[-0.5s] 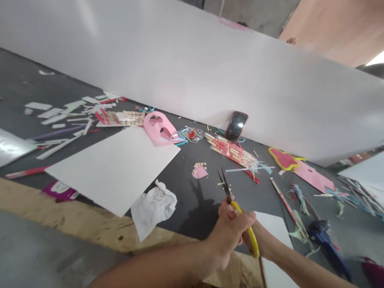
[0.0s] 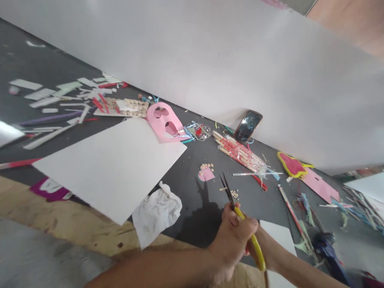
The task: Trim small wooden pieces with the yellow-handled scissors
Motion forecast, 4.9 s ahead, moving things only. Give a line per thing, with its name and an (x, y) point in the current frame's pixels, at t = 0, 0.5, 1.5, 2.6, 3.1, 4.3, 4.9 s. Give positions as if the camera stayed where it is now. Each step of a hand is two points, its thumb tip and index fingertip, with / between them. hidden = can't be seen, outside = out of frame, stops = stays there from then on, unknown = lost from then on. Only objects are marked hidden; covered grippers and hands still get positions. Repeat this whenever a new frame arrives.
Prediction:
scissors with yellow and red handles: (239, 214) (248, 218) (254, 237) (240, 222) (242, 221) stops
short wooden stick piece: (223, 189) (241, 185) (241, 211) hidden hidden hidden hidden
left hand: (258, 218)/(245, 211) (266, 241)/(240, 201) (249, 214)/(249, 215) (237, 207)/(236, 212) (239, 208)/(237, 214) (233, 208)/(234, 211) (235, 210)/(236, 214)
right hand: (229, 224)/(232, 239) (238, 226)/(236, 210) (248, 245)/(250, 229) (234, 229)/(239, 221) (233, 232)/(242, 213) (236, 227)/(241, 218) (235, 230)/(241, 221)

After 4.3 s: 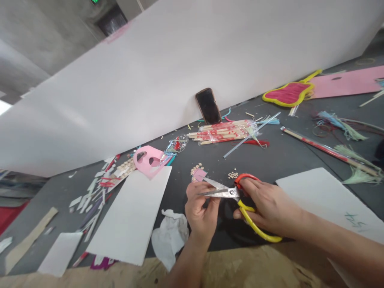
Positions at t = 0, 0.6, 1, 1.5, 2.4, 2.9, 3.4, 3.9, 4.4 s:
left hand: (217, 192)/(219, 195) (218, 194)/(222, 196) (217, 193)/(220, 195) (217, 194)/(221, 200) (219, 195)/(225, 198) (219, 193)/(223, 202) (220, 195)/(225, 199) (218, 193)/(222, 196) (219, 195)/(223, 203)
right hand: (234, 208)/(241, 194) (235, 212)/(243, 197) (237, 209)/(245, 197) (235, 222)/(243, 193) (237, 210)/(246, 200) (235, 225)/(243, 193) (237, 210)/(246, 199) (234, 219)/(243, 196) (237, 234)/(240, 190)

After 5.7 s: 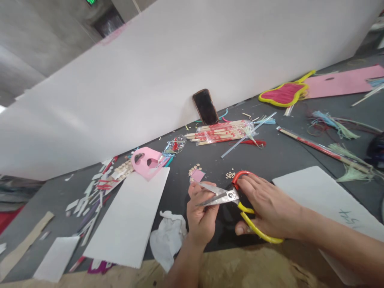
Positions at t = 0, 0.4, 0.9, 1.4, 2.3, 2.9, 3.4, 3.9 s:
scissors with yellow and red handles: (241, 201) (243, 207) (241, 199) (242, 201) (240, 195) (257, 161) (264, 159) (259, 149)
left hand: (217, 197)/(223, 201) (221, 204)/(225, 213) (217, 195)/(224, 198) (222, 199)/(227, 202) (218, 190)/(225, 195) (260, 229)/(262, 237) (273, 241)/(272, 238) (271, 241)/(271, 237)
right hand: (235, 233)/(235, 190) (236, 221)/(240, 202) (234, 212)/(242, 196) (234, 214)/(243, 197) (235, 203)/(242, 192) (254, 166)/(259, 158) (259, 163)/(274, 161) (195, 168)/(196, 165)

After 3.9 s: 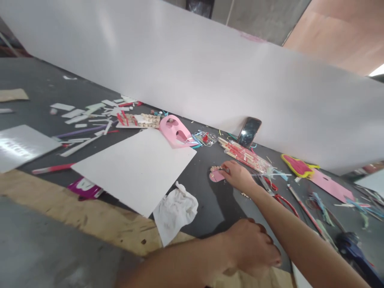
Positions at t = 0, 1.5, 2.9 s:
left hand: (274, 262)/(270, 260) (271, 258)/(266, 257) (271, 249)/(264, 246)
right hand: (222, 171)/(222, 169) (224, 166)/(219, 166) (261, 197)/(247, 191)

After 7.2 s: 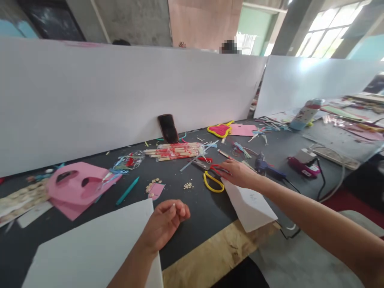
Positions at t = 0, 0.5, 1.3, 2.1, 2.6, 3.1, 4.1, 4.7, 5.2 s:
scissors with yellow and red handles: (211, 172) (213, 169) (219, 252) (216, 251) (220, 254) (219, 260) (217, 254) (217, 261) (215, 257)
short wooden stick piece: (174, 206) (172, 195) (184, 242) hidden hidden hidden hidden hidden hidden
left hand: (177, 206)/(181, 212) (176, 197)/(178, 193) (183, 244)/(185, 244) (187, 240)/(190, 243) (193, 245)/(197, 250) (193, 245)/(198, 250) (188, 246)/(194, 243) (192, 249)/(196, 250) (187, 247)/(190, 247)
right hand: (220, 172)/(217, 170) (216, 170)/(214, 164) (222, 278)/(211, 239) (221, 262)/(209, 234) (222, 275)/(209, 235) (221, 275)/(204, 242) outside/(207, 234) (216, 279)/(201, 245) (212, 277)/(203, 242)

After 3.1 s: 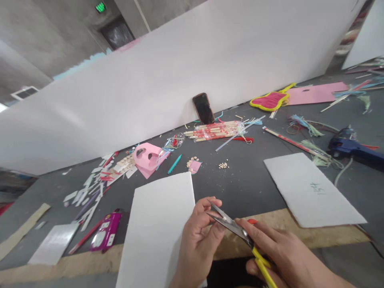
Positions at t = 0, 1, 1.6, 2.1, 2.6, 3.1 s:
left hand: (222, 220)/(228, 226) (219, 219)/(225, 219) (221, 223)/(225, 225) (218, 220)/(221, 221) (221, 223)/(226, 227) (221, 221)/(223, 226)
right hand: (253, 257)/(235, 221) (242, 264)/(239, 216) (247, 257)/(232, 223) (242, 254)/(234, 221) (240, 277)/(231, 223) (243, 249)/(233, 225)

